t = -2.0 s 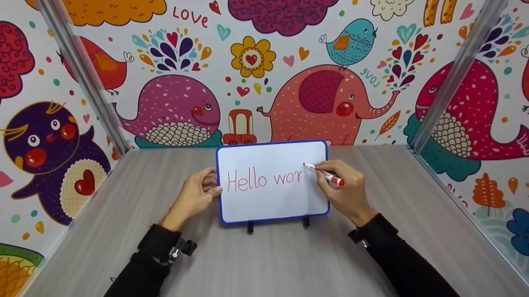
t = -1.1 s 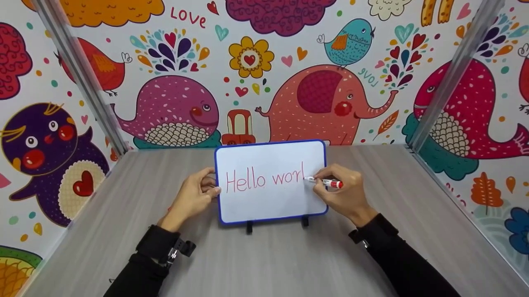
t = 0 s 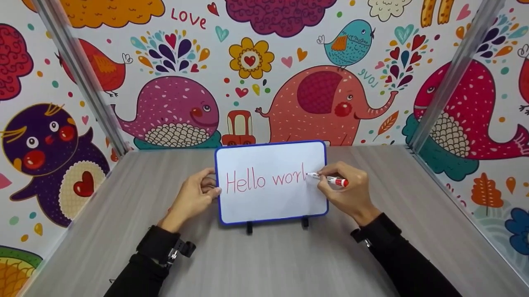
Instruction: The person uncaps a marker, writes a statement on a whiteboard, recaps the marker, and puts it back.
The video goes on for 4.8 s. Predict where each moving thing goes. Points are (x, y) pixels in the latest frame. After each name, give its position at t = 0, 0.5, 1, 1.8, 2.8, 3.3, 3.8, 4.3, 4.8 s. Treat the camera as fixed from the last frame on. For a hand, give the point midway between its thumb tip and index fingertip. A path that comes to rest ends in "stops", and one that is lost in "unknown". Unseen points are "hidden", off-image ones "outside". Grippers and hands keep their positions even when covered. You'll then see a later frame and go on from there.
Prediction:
white and red marker: (328, 178) (334, 170) (340, 175) (336, 178) (330, 181) (331, 184) (335, 178) stops

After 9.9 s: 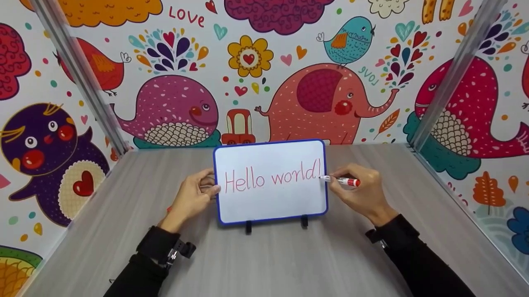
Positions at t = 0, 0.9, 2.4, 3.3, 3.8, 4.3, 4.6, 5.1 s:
white and red marker: (341, 180) (341, 180) (336, 180) (335, 180) (334, 181) (334, 179) (335, 178) (326, 181)
red marker cap: (169, 210) (169, 210) hidden (180, 203) (181, 194) (190, 183) (198, 180) (221, 180)
left hand: (218, 183) (218, 184) (188, 200) (181, 210) (183, 201) (192, 189) (202, 184) (226, 182)
right hand: (331, 182) (332, 180) (326, 181) (324, 182) (323, 183) (324, 181) (325, 179) (317, 183)

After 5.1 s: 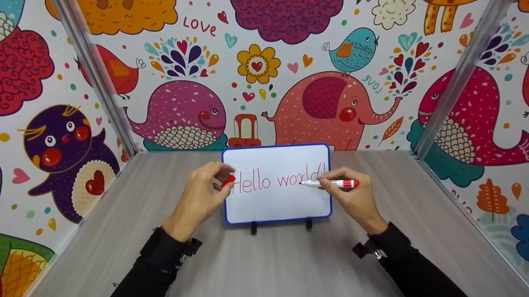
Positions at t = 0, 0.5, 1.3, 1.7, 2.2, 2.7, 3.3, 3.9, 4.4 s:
white and red marker: (331, 183) (321, 185) (308, 192) (305, 194) (302, 196) (301, 198) (302, 199) (301, 202) (301, 205)
red marker cap: (229, 180) (243, 187) (261, 197) (265, 198) (268, 200) (272, 203) stops
left hand: (234, 183) (249, 192) (267, 202) (270, 203) (274, 206) (278, 209) stops
right hand: (321, 186) (312, 188) (298, 195) (296, 196) (294, 199) (293, 202) (294, 204) (295, 208) (294, 211)

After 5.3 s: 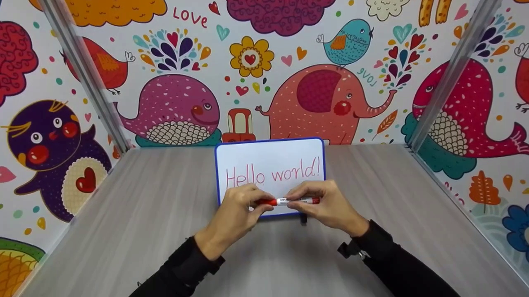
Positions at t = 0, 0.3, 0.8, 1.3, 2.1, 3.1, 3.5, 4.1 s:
red marker cap: (269, 202) (269, 203) (270, 205) (271, 207) (271, 206) (275, 204) (281, 198) hidden
left hand: (272, 208) (273, 209) (273, 211) (274, 211) (275, 212) (267, 208) (258, 204) unknown

